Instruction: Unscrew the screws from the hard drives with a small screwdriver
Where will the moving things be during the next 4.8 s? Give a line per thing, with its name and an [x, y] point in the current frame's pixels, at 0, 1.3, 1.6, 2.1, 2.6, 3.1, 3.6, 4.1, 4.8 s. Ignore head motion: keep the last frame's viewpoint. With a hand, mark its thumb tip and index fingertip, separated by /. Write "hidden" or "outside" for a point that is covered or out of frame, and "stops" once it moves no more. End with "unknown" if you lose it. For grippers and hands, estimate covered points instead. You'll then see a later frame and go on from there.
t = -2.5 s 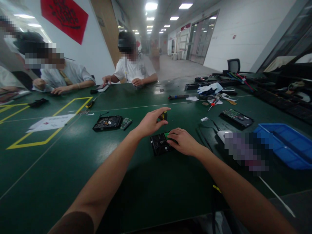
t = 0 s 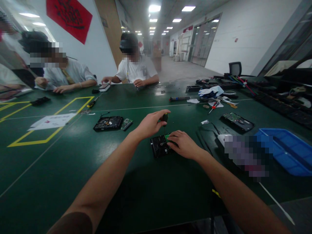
right hand: [169, 143]/[167, 141] [169, 143]/[168, 141] [169, 143]/[168, 141] [174, 136]/[172, 136] [175, 135]/[177, 129] [173, 137]/[175, 132] stops

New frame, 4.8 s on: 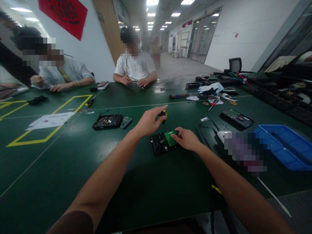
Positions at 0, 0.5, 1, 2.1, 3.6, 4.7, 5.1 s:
left hand: [165, 116]/[169, 105] [166, 118]/[170, 107] [168, 119]/[167, 113] [165, 116]/[170, 105] [169, 120]/[169, 113] [168, 119]/[171, 111] [167, 118]/[171, 108]
right hand: [173, 135]/[175, 132] [173, 135]/[175, 132] [172, 134]/[175, 132] [172, 134]/[175, 132] [175, 131]/[176, 130] [180, 128]/[181, 130] [180, 130]/[181, 130]

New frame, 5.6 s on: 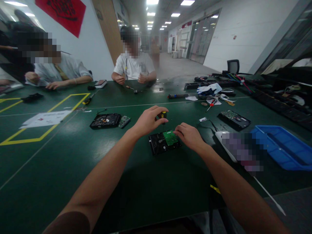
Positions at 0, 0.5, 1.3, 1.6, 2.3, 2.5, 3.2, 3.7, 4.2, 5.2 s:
left hand: [167, 120]/[169, 112] [166, 117]/[168, 109] [166, 118]/[166, 112] [166, 119]/[167, 114] [164, 118]/[170, 110] [165, 118]/[169, 109] [164, 119]/[171, 105] [166, 119]/[169, 109] [164, 118]/[169, 106] [164, 116]/[169, 107]
right hand: [175, 131]/[176, 132] [178, 130]/[176, 130] [180, 131]/[176, 129] [179, 130]/[175, 129] [177, 130]/[175, 130] [174, 132]/[174, 129] [170, 139]/[172, 129] stops

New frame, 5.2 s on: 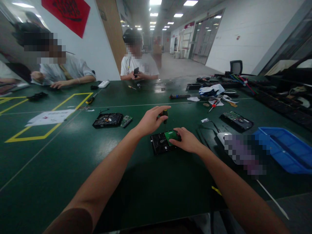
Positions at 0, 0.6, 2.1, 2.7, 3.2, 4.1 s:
left hand: [166, 117]/[171, 107] [167, 118]/[170, 109] [166, 117]/[171, 107] [170, 120]/[170, 114] [170, 120]/[170, 113] [168, 119]/[172, 109]

